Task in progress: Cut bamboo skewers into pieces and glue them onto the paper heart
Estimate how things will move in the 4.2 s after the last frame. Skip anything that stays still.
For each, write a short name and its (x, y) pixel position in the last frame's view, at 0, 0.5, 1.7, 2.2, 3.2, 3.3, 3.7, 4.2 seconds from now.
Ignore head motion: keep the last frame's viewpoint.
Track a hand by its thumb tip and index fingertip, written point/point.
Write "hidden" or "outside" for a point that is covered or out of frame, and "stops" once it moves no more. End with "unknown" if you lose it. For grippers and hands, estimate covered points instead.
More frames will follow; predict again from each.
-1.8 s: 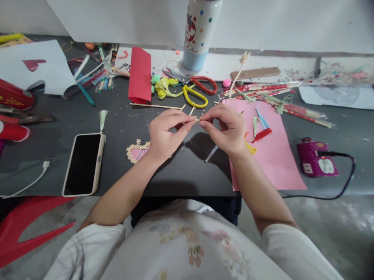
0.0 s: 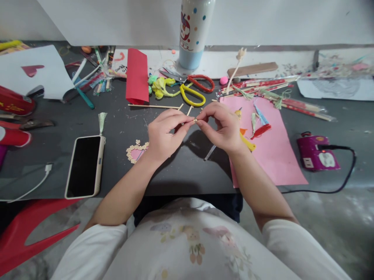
yellow hot glue gun: (243, 136) (243, 136) (243, 136) (243, 136) (243, 136) (243, 136) (243, 136) (236, 126)
small bamboo skewer piece cluster: (195, 121) (195, 121) (193, 120) (193, 120) (192, 120) (192, 120) (186, 113) (191, 117)
left hand: (194, 122)/(194, 120) (194, 123)/(195, 121) (194, 119)/(193, 122) (197, 121)/(191, 123) (196, 122)/(191, 123) (196, 121)/(191, 123) (189, 115)/(184, 117) (193, 120)/(189, 120)
right hand: (198, 124)/(199, 121) (197, 124)/(198, 123) (197, 123)/(196, 119) (196, 123)/(194, 120) (195, 123)/(193, 121) (195, 123)/(191, 119) (218, 106)/(217, 102) (224, 135)/(242, 134)

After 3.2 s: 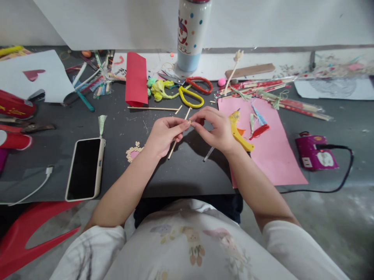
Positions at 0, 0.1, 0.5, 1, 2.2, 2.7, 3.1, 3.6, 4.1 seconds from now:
yellow hot glue gun: (236, 129) (236, 129) (236, 129) (234, 128) (250, 117) (238, 100) (218, 109) (220, 112) (219, 113)
small bamboo skewer piece cluster: (191, 122) (191, 122) (184, 115) (189, 119) (188, 119) (184, 115) (179, 109) stops
left hand: (195, 123)/(190, 125) (194, 123)/(189, 125) (187, 117)/(183, 119) (191, 122)/(187, 122) (190, 122)/(188, 123) (186, 118)/(184, 118) (182, 114)/(180, 115) stops
right hand: (193, 125)/(191, 123) (193, 125)/(189, 121) (216, 108)/(214, 104) (222, 136)/(240, 135) (245, 126)/(248, 128) (226, 112)/(225, 116) (214, 116)/(209, 126) (216, 120)/(210, 130) (215, 121)/(212, 133)

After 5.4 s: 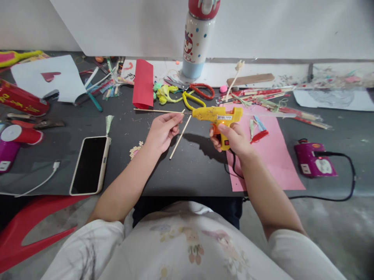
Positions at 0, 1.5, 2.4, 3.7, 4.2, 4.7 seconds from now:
yellow hot glue gun: (220, 117) hidden (233, 124) stops
small bamboo skewer piece cluster: (183, 112) (181, 112) (181, 112) (191, 121) stops
tiny bamboo skewer piece: hidden (202, 119) hidden (194, 122) stops
left hand: (185, 117)/(184, 117) (183, 114)/(180, 116) (184, 115)/(182, 116) (193, 125)/(191, 126) stops
right hand: (218, 125)/(213, 135) (207, 119)/(205, 120) (204, 117)/(205, 117) (195, 123)/(196, 124) stops

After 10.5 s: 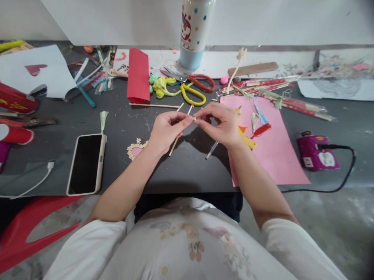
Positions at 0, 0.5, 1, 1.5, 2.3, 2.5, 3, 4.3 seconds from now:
yellow hot glue gun: (241, 132) (241, 132) (241, 132) (241, 132) (241, 132) (241, 132) (241, 132) (233, 125)
right hand: (195, 122)/(195, 118) (195, 123)/(195, 119) (194, 126)/(192, 123) (195, 124)/(193, 120) (195, 122)/(192, 119) (195, 122)/(193, 120) (196, 122)/(193, 120) (226, 124)/(236, 125)

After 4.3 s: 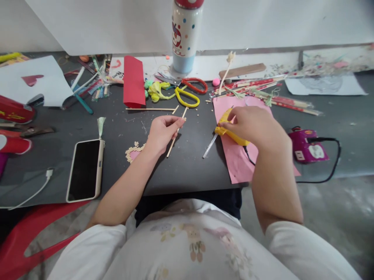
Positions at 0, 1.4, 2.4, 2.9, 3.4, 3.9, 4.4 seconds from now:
yellow hot glue gun: (226, 124) (224, 93) (209, 97) (222, 96) (218, 103) (214, 109) (212, 109)
small bamboo skewer piece cluster: (185, 119) (182, 116) (189, 123) (181, 115) (175, 109) stops
left hand: (187, 119)/(184, 122) (184, 117)/(184, 120) (191, 122)/(189, 127) (183, 116)/(182, 120) (177, 112)/(178, 115) stops
right hand: (220, 124)/(230, 124) (213, 114)/(214, 109) (203, 120)/(202, 113) (214, 109)/(214, 109) (216, 115)/(208, 119) (212, 120)/(207, 127) (211, 121)/(207, 127)

